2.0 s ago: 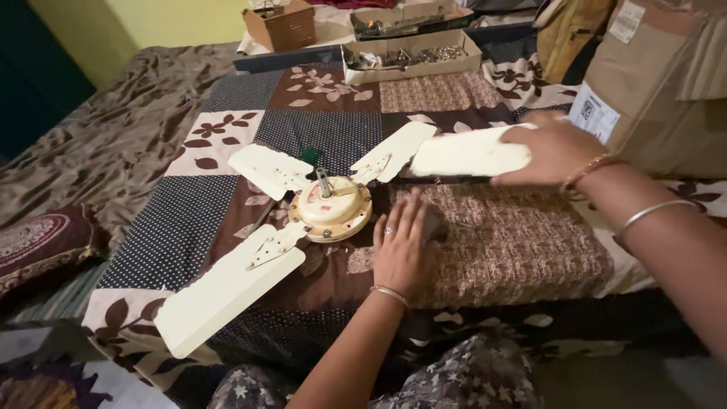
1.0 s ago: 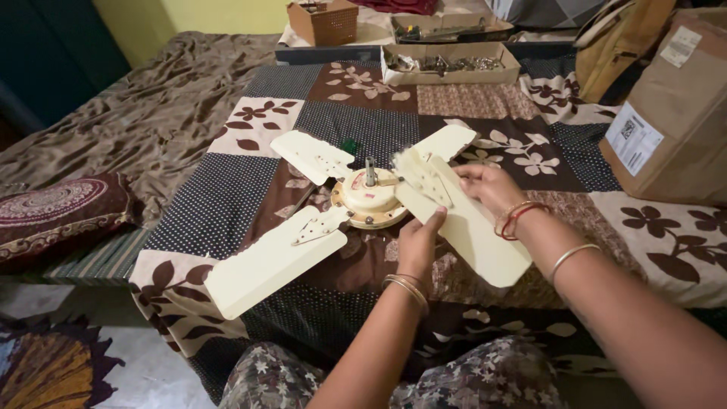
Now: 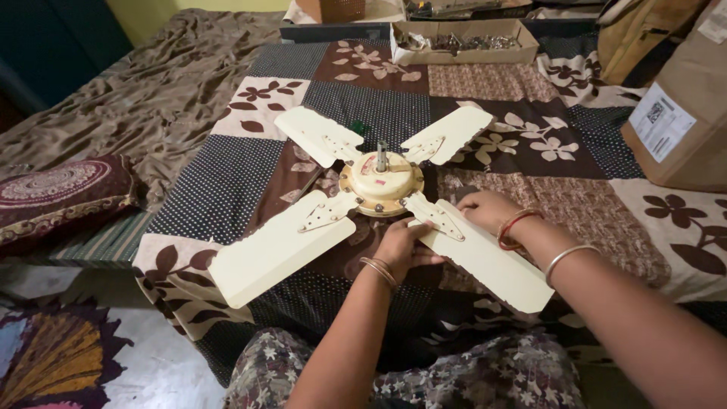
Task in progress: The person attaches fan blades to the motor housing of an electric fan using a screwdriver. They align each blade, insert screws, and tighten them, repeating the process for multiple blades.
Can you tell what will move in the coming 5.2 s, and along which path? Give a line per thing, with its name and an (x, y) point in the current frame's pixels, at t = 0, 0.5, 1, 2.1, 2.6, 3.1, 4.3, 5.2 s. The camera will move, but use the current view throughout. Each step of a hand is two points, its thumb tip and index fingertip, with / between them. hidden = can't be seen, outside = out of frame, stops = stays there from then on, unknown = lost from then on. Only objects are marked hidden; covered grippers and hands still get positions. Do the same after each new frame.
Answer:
left hand: (428, 222)/(435, 225) (426, 225)/(435, 223) (427, 226)/(436, 225) (417, 228)/(427, 229) (417, 228)/(427, 228) (413, 227)/(423, 227) (416, 227)/(425, 228) (420, 228)/(431, 226)
right hand: (464, 215)/(458, 213) (434, 214)/(434, 198) (434, 215)/(434, 203) (431, 215)/(429, 211) (433, 214)/(431, 203) (543, 209)/(537, 198) (512, 219)/(510, 214) (438, 193)/(437, 179)

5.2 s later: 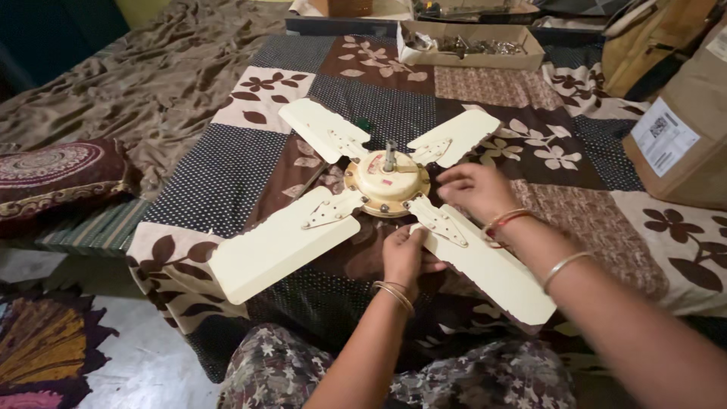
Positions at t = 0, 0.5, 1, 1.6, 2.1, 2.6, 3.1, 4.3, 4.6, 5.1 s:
cream fan blade with bracket: (484, 260) (467, 258) (469, 260) (477, 262) (485, 260) stops
small metal screw: hidden hidden hidden hidden (491, 173) (491, 180) (430, 174) (417, 193) stops
right hand: (442, 196)/(441, 182) (423, 193)/(424, 181) (422, 196)/(422, 185) (438, 182)/(434, 174) (505, 177)/(497, 168) (497, 183)/(495, 178) (441, 178)/(434, 172) (418, 194)/(419, 187) (417, 195)/(421, 187) (424, 194)/(422, 188)

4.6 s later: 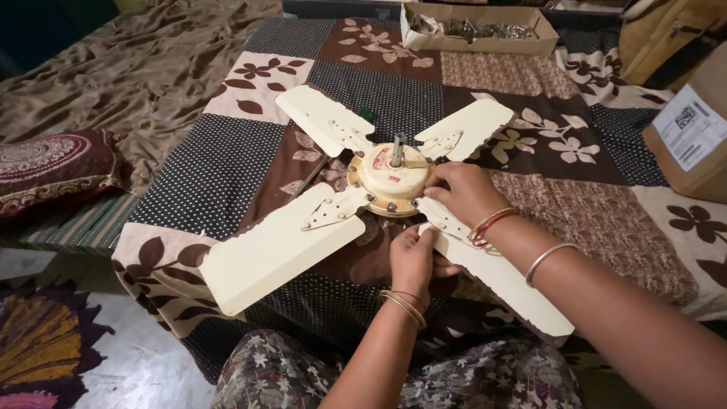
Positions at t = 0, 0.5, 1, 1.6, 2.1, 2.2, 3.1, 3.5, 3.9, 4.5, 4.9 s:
cream fan blade with bracket: (494, 265) (498, 265) (499, 265) (500, 264) (498, 265) (498, 265) (501, 264) (502, 265) (476, 265) (482, 267) (488, 265)
right hand: (427, 193)/(431, 185) (435, 192)/(431, 185) (429, 193)/(436, 188) (431, 192)/(435, 187) (429, 187)/(435, 179) (429, 187)/(432, 182) (535, 231)/(529, 223) (466, 202)/(468, 199) (414, 200)/(416, 194) stops

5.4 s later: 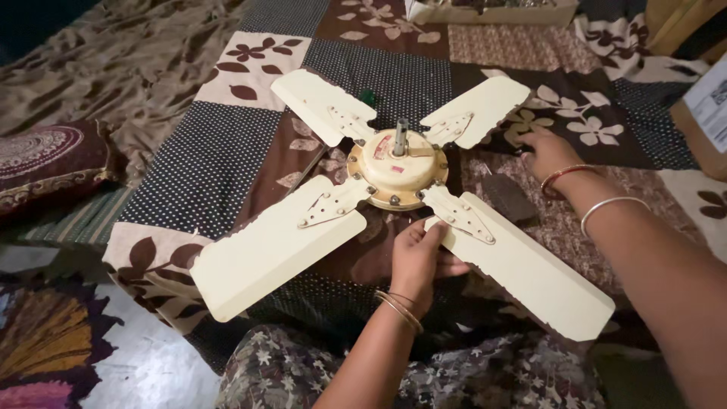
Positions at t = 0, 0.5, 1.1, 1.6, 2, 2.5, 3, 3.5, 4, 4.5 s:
cream fan blade with bracket: (518, 260) (518, 262) (507, 271) (501, 273) (492, 273) (472, 262) (470, 267) (484, 274) (501, 265) (500, 265)
small metal screw: hidden (481, 144) (421, 199) (420, 201) (419, 201) hidden hidden hidden (420, 197) (420, 197)
right hand: (527, 156)/(520, 140) (487, 153)/(486, 143) (429, 197)/(423, 189) (427, 200)/(422, 191) (421, 202)/(419, 193) (416, 203)/(428, 193) (416, 197)/(431, 193) (421, 204)/(427, 199) (480, 179)/(484, 178) (464, 200)/(455, 181)

